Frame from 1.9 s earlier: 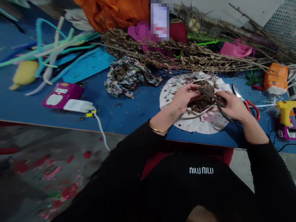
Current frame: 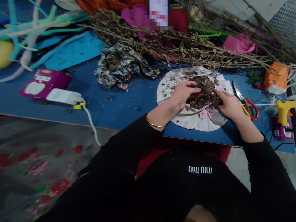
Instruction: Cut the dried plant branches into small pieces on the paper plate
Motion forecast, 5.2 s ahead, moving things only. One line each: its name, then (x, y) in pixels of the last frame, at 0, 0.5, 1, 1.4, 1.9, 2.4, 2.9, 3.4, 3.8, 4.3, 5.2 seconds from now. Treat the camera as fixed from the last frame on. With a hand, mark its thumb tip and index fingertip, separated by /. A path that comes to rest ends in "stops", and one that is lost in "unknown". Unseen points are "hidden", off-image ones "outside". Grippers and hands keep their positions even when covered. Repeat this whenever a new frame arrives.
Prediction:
left hand: (201, 89)/(199, 88) (202, 90)/(201, 87) (197, 87)/(197, 81) (199, 85)/(197, 83) (200, 87)/(197, 87) (202, 91)/(199, 89) (201, 91)/(199, 87) (197, 84)/(195, 79) (197, 86)/(195, 84) (199, 89)/(196, 88) (200, 91)/(197, 87)
right hand: (216, 102)/(212, 93) (215, 102)/(213, 93) (209, 102)/(214, 90) (211, 100)/(214, 92) (215, 103)/(213, 96) (215, 103)/(212, 95) (215, 101)/(212, 96) (208, 103)/(214, 89) (209, 101)/(213, 92) (215, 103)/(212, 97) (214, 102)/(213, 98)

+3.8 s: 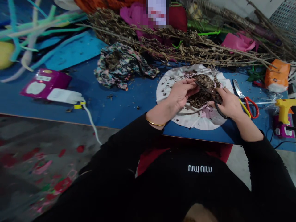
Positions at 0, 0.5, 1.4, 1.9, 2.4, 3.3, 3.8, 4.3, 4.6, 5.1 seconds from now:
black-handled scissors: (213, 94) (213, 94) (214, 96) (214, 93) (213, 94) (212, 96) (217, 95) (216, 94) (217, 98) (217, 104)
left hand: (196, 85)/(195, 82) (199, 88)/(196, 86) (200, 89)/(197, 85) (195, 84)/(193, 80) (196, 87)/(193, 82) (199, 89)/(197, 84) (191, 84)/(195, 78) (194, 84)/(204, 80) (204, 89)/(210, 90) (195, 82)/(202, 82)
right hand: (208, 100)/(213, 91) (215, 102)/(212, 96) (214, 101)/(213, 97) (209, 100)/(214, 88) (210, 100)/(213, 91) (214, 101)/(212, 95) (213, 98)/(217, 87) (216, 99)/(224, 86) (219, 103)/(227, 90) (223, 106)/(225, 94)

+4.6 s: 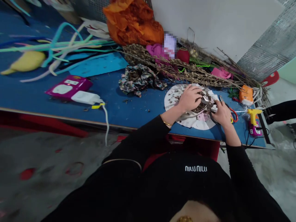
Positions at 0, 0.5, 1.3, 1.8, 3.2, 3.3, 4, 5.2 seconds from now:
black-handled scissors: (210, 104) (209, 109) (211, 111) stops
bunch of long dried leafy branches: hidden hidden (197, 70) (192, 66) (179, 87) (179, 87) (171, 90) (172, 96)
left hand: (199, 100)/(203, 101) (192, 95)/(197, 95) (197, 97)/(198, 98) (201, 93)/(198, 96) (187, 88)/(190, 87) (186, 87)/(190, 87) (187, 81)/(187, 84) (186, 86)/(187, 91)
right hand: (210, 111)/(215, 102) (212, 113)/(213, 105) (219, 75)/(218, 74) (223, 83)/(219, 83) (210, 88)/(206, 87) (211, 88)/(206, 86) (206, 92)/(202, 90) (207, 89)/(206, 84)

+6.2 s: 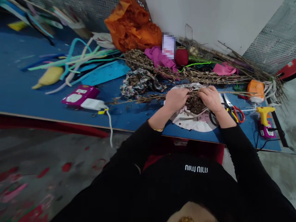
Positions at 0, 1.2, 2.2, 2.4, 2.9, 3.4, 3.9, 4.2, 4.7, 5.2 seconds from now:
black-handled scissors: (213, 116) (213, 111) (221, 109) (217, 112) (203, 104) (204, 106) (204, 107) (206, 107) (208, 112) (206, 112)
bunch of long dried leafy branches: (169, 96) (162, 102) (161, 101) (158, 103) (160, 106) (160, 106) (159, 106) (156, 105) (156, 107) (156, 108)
left hand: (189, 96)/(189, 94) (187, 93)/(187, 96) (186, 91)/(184, 96) (187, 91)/(183, 97) (192, 97)/(192, 103) (192, 98)/(191, 104) (191, 98)/(190, 104) (186, 92)/(184, 98) (189, 96)/(182, 99) (190, 96)/(184, 98)
right hand: (199, 94)/(197, 95) (220, 119)/(220, 114) (223, 116)/(224, 107) (218, 118)/(218, 108) (202, 110)/(204, 102) (206, 112)/(204, 105) (205, 112)/(204, 106) (207, 115)/(210, 104) (212, 118)/(210, 108) (221, 95)/(221, 99)

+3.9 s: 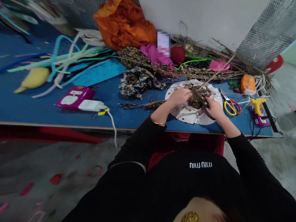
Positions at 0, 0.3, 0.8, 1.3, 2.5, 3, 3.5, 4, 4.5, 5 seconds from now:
bunch of bare thin twigs: (229, 51) (229, 51) (229, 51) (229, 51) (229, 51) (232, 51) (227, 51) (224, 54) (226, 63) (224, 59)
left hand: (191, 94)/(191, 99) (186, 89)/(184, 94) (189, 92)/(182, 95) (190, 92)/(184, 94) (188, 95)/(183, 98) (188, 97)/(183, 101) (187, 99)/(182, 103) stops
right hand: (205, 106)/(203, 101) (207, 109)/(208, 99) (212, 112)/(209, 102) (218, 90)/(218, 94) (218, 73)/(213, 72) (237, 55)/(240, 52) (238, 63)/(239, 62) (236, 57)/(235, 58) (230, 62)/(233, 61) (232, 64)/(233, 63)

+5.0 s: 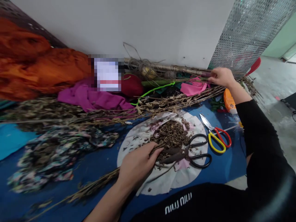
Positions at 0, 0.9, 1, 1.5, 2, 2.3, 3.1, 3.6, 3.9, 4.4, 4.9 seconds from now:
black-handled scissors: (185, 153) (185, 153) (185, 153) (185, 153) (185, 153) (185, 153) (187, 153) (191, 150) (200, 152) (185, 135) (182, 141)
bunch of long dried leafy branches: (105, 179) (103, 181) (104, 180) (104, 180) (103, 180) (104, 180) (95, 191) (102, 179) (96, 186) (102, 169) (124, 165)
bunch of bare thin twigs: (199, 74) (199, 68) (198, 67) (189, 58) (189, 64) (182, 66) (161, 70) stops
left hand: (158, 148)/(154, 154) (160, 148)/(156, 154) (160, 148)/(156, 154) (159, 149)/(156, 155) (159, 150)/(155, 156) (159, 150)/(155, 157) (156, 147)/(159, 139) (152, 138)/(154, 135) (155, 140)/(157, 143) (160, 138)/(163, 136) (171, 147)/(174, 144)
right hand: (210, 78)/(211, 75) (211, 82)/(211, 82) (210, 79)/(211, 80) (212, 65)/(213, 66) (209, 66)/(209, 68) (207, 67)/(209, 71) (201, 145)/(195, 133) (203, 149)/(192, 134) (206, 153)/(197, 137) (187, 139)/(187, 125) (178, 148)/(180, 131)

